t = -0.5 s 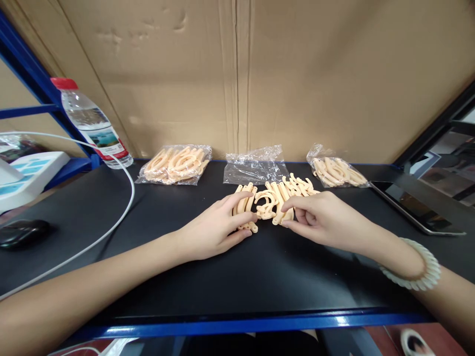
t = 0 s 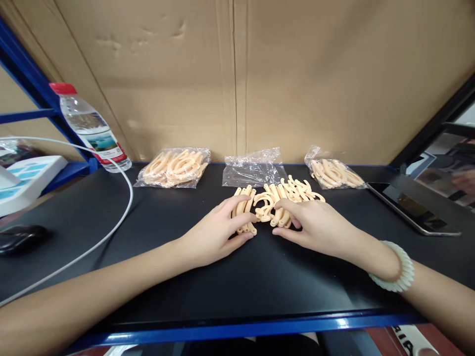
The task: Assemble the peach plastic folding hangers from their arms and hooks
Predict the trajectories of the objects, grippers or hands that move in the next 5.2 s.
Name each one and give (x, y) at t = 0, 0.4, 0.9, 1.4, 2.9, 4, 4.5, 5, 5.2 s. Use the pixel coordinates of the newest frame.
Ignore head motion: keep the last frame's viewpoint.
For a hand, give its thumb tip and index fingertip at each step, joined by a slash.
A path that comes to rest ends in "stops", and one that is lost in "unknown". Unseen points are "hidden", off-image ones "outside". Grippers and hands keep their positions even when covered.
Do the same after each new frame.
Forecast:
left hand: (249, 233)/(258, 223) (248, 234)/(256, 209) (229, 196)/(227, 189) (225, 197)/(223, 192) (224, 200)/(223, 193) (224, 203)/(226, 195) (221, 204)/(225, 194) (222, 200)/(223, 192) (223, 200)/(223, 192)
right hand: (278, 228)/(276, 211) (278, 225)/(278, 214) (272, 287)/(285, 284) (309, 205)/(304, 213) outside/(224, 299) outside/(199, 280) outside unknown

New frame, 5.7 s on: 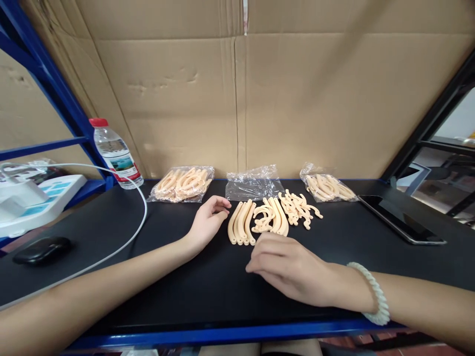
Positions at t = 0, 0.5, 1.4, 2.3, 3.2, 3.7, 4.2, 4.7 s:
peach hanger arm: (232, 223) (232, 223) (233, 219) (239, 218) (221, 221) (226, 228) stops
peach hanger hook: hidden hidden hidden hidden (260, 207) (274, 215) (270, 220) (266, 216)
left hand: (228, 213)/(228, 206) (230, 214)/(233, 208) (235, 223)/(246, 214) (236, 228)/(248, 235) (232, 232)/(249, 231) (244, 239)/(253, 236) (243, 238)/(254, 240) (247, 241)/(255, 247)
right hand: (260, 269)/(249, 276) (267, 271)/(247, 284) (268, 234)/(263, 233) (273, 221)/(267, 219) (265, 219)/(267, 218) (266, 218)/(267, 228) (259, 229)/(259, 237) (258, 230)/(261, 242)

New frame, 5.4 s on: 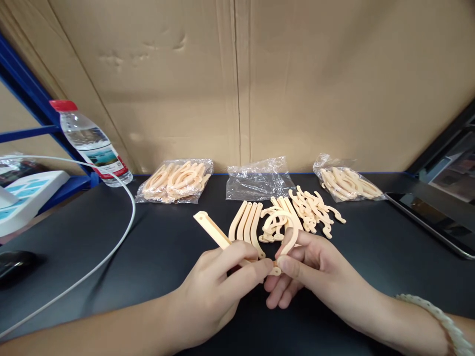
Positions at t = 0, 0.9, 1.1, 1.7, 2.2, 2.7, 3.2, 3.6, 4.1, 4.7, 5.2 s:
peach hanger arm: (229, 247) (242, 224) (223, 249) (217, 244) (219, 244) (218, 244) (211, 238) (212, 242) (215, 244) (221, 243) (225, 245)
peach hanger hook: (292, 234) (301, 221) (287, 224) (274, 227) (269, 225) (269, 224) (260, 215) (263, 219) (264, 223) (266, 234) (266, 240)
peach hanger arm: hidden hidden hidden (301, 233) (301, 233) (300, 220) (297, 209) (293, 197) (313, 225) (306, 230) (303, 234)
left hand: (248, 269)/(273, 271) (270, 268)/(260, 240) (276, 274)/(264, 264) (268, 259)/(256, 261) (267, 261)/(253, 263) (268, 259)/(253, 262) (262, 247)/(262, 239) (266, 252)/(265, 245) (268, 258)/(264, 253) (272, 268)/(267, 265) (271, 276)/(267, 274)
right hand: (272, 255)/(277, 266) (273, 248)/(277, 255) (268, 260)/(274, 266) (296, 217)/(293, 218) (289, 250)/(288, 242) (302, 212)/(297, 209) (312, 209)/(297, 199) (305, 217)/(300, 199) (281, 257)/(282, 243) (277, 271)/(276, 250) (276, 273)/(276, 256)

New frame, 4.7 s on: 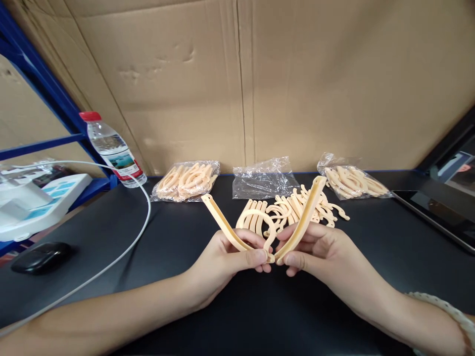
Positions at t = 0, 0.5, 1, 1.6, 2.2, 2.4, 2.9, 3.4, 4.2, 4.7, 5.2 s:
peach hanger arm: (229, 232) (232, 234) (231, 237) (232, 242) (232, 236) (234, 235) (246, 184) (253, 188) stops
peach hanger hook: (269, 224) (269, 230) (269, 241) (281, 236) (277, 224) (276, 223) (280, 164) (278, 174) stops
peach hanger arm: (305, 222) (303, 226) (307, 229) (312, 233) (310, 229) (306, 225) (300, 175) (287, 183) (296, 184) stops
left hand: (274, 256)/(270, 254) (273, 262)/(270, 261) (276, 272)/(273, 268) (277, 268)/(273, 272) (277, 258)/(273, 261) (277, 255)/(270, 257) (242, 176)/(240, 178) (246, 178)/(244, 176) (245, 207)/(246, 207) (262, 253)/(271, 245) (262, 247)/(266, 243)
right hand: (279, 258)/(278, 241) (278, 261)/(278, 246) (279, 270)/(280, 256) (279, 277)/(282, 265) (272, 269)/(275, 254) (274, 257)/(278, 249) (299, 165)/(300, 163) (288, 171)/(289, 172) (313, 180)/(310, 184) (281, 236)/(272, 215) (278, 234)/(269, 226)

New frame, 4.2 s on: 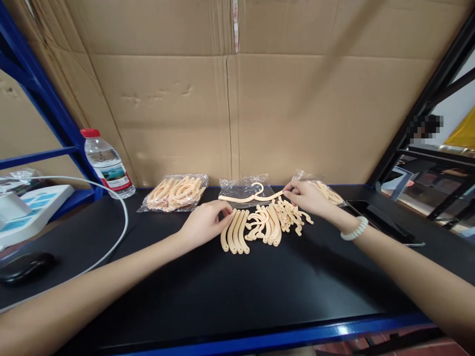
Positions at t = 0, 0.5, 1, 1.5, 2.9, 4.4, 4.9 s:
peach hanger hook: hidden hidden hidden hidden (261, 214) (277, 220) (277, 219)
left hand: (230, 215)/(231, 216) (243, 253)/(251, 247) (243, 248)/(247, 245) (236, 239)/(237, 243) (232, 222)/(227, 230) (243, 246)/(247, 247) (243, 242)/(251, 242)
right hand: (285, 192)/(284, 195) (259, 238)/(253, 221) (257, 238)/(250, 231) (260, 264)/(266, 269) (264, 222)/(263, 225) (264, 226)/(265, 233) (263, 229)/(265, 231)

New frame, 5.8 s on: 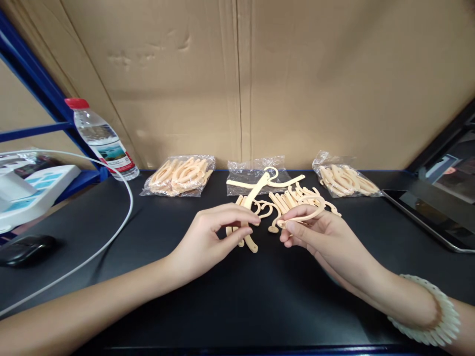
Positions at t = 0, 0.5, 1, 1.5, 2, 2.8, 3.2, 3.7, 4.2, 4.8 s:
peach hanger hook: (310, 214) (308, 214) (294, 225) (290, 234) (295, 233) (303, 240) (237, 165) (256, 182) (254, 174) (268, 191)
peach hanger arm: (252, 196) (219, 205) (223, 234) (223, 258) (229, 255) (222, 247) (185, 195) (189, 203) (183, 202) (195, 210)
peach hanger arm: (247, 236) (247, 236) (247, 236) (247, 236) (247, 236) (247, 236) (245, 227) (249, 226) (247, 224) (233, 235)
left hand: (252, 230)/(262, 223) (255, 231)/(251, 228) (267, 255)/(258, 245) (272, 266)/(262, 264) (277, 270)/(262, 266) (273, 264)/(249, 260) (229, 198)/(215, 202) (229, 202)/(213, 209) (227, 198)/(215, 205) (237, 213)/(220, 219)
right hand: (286, 222)/(285, 221) (281, 233)/(282, 230) (276, 247)/(276, 247) (273, 258)/(274, 257) (274, 262)/(281, 263) (274, 270)/(275, 265) (252, 230)/(248, 226) (257, 222)/(253, 227) (258, 255)/(257, 253) (281, 221)/(275, 221)

